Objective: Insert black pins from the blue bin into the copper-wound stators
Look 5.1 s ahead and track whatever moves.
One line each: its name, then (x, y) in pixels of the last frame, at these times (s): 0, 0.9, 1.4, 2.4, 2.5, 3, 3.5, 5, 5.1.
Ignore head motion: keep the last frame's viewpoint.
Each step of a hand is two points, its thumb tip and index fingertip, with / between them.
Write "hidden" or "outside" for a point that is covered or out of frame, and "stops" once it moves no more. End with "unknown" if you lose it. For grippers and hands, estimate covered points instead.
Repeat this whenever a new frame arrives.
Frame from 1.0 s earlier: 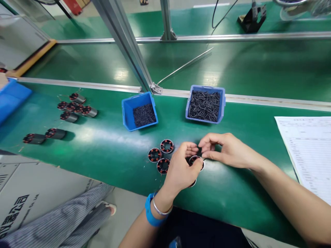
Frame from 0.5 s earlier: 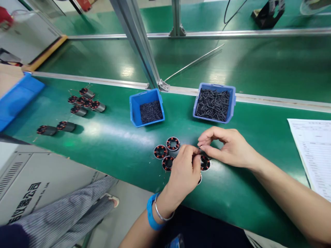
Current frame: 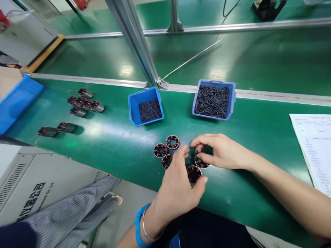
copper-wound stator: (202, 161) (213, 161) (219, 161) stops
copper-wound stator: (193, 174) (199, 165) (200, 164) (201, 161) (201, 161) stops
left hand: (202, 178)/(187, 146) (202, 171)/(188, 150) (204, 169)/(191, 141) (204, 151)/(205, 152) (204, 151)/(205, 152) (203, 151)/(204, 152) (211, 165)/(196, 145) (206, 167)/(202, 153) (206, 167)/(202, 153)
right hand: (200, 155)/(192, 148) (198, 156)/(193, 153) (205, 147)/(199, 149) (207, 110)/(204, 108) (205, 132)/(204, 130) (205, 144)/(204, 143) (203, 149)/(190, 143) (214, 147)/(201, 143) (213, 147)/(201, 143)

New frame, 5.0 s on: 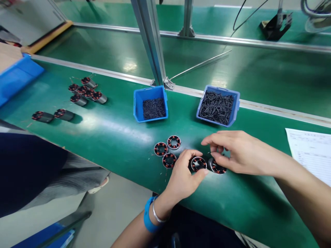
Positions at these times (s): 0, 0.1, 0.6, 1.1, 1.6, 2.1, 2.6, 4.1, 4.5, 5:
copper-wound stator: (218, 166) (218, 166) (218, 166) (218, 166) (218, 166) (218, 166) (222, 164) (212, 56) stops
copper-wound stator: (199, 165) (199, 165) (198, 165) (196, 166) (198, 165) (198, 165) (205, 170) (204, 59) stops
copper-wound stator: (174, 143) (174, 143) (174, 143) (174, 143) (174, 143) (174, 143) (174, 143) (194, 158) (197, 162) (197, 163)
left hand: (204, 170)/(201, 156) (204, 170)/(201, 156) (205, 171)/(197, 150) (206, 171)/(198, 152) (206, 171)/(199, 152) (205, 175)/(190, 149) (203, 191)/(204, 167) (194, 173)/(187, 152) (201, 171)/(196, 143) (202, 171)/(197, 152)
right hand: (215, 151)/(203, 146) (215, 151)/(202, 145) (211, 119)/(207, 117) (212, 117)/(209, 118) (200, 148)/(196, 149) (208, 159)/(202, 153) (225, 176)/(209, 170) (192, 162)/(193, 156) (196, 159)/(192, 154) (206, 120)/(208, 120)

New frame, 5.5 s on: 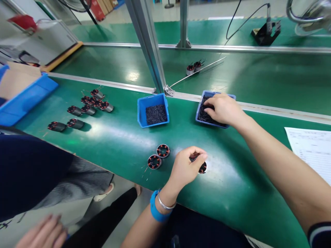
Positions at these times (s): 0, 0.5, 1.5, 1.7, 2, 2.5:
black pin: hidden (208, 127) (200, 151) (201, 153) (202, 155) (203, 157)
left hand: (205, 154)/(206, 155) (204, 153)/(204, 152) (200, 155)/(200, 153) (200, 154)/(201, 155) (201, 153)/(201, 155) (199, 156)/(199, 154)
right hand: (205, 109)/(204, 108) (210, 126)/(209, 126) (204, 148)/(198, 149) (200, 152)/(193, 151) (199, 150)/(192, 150) (201, 140)/(193, 135)

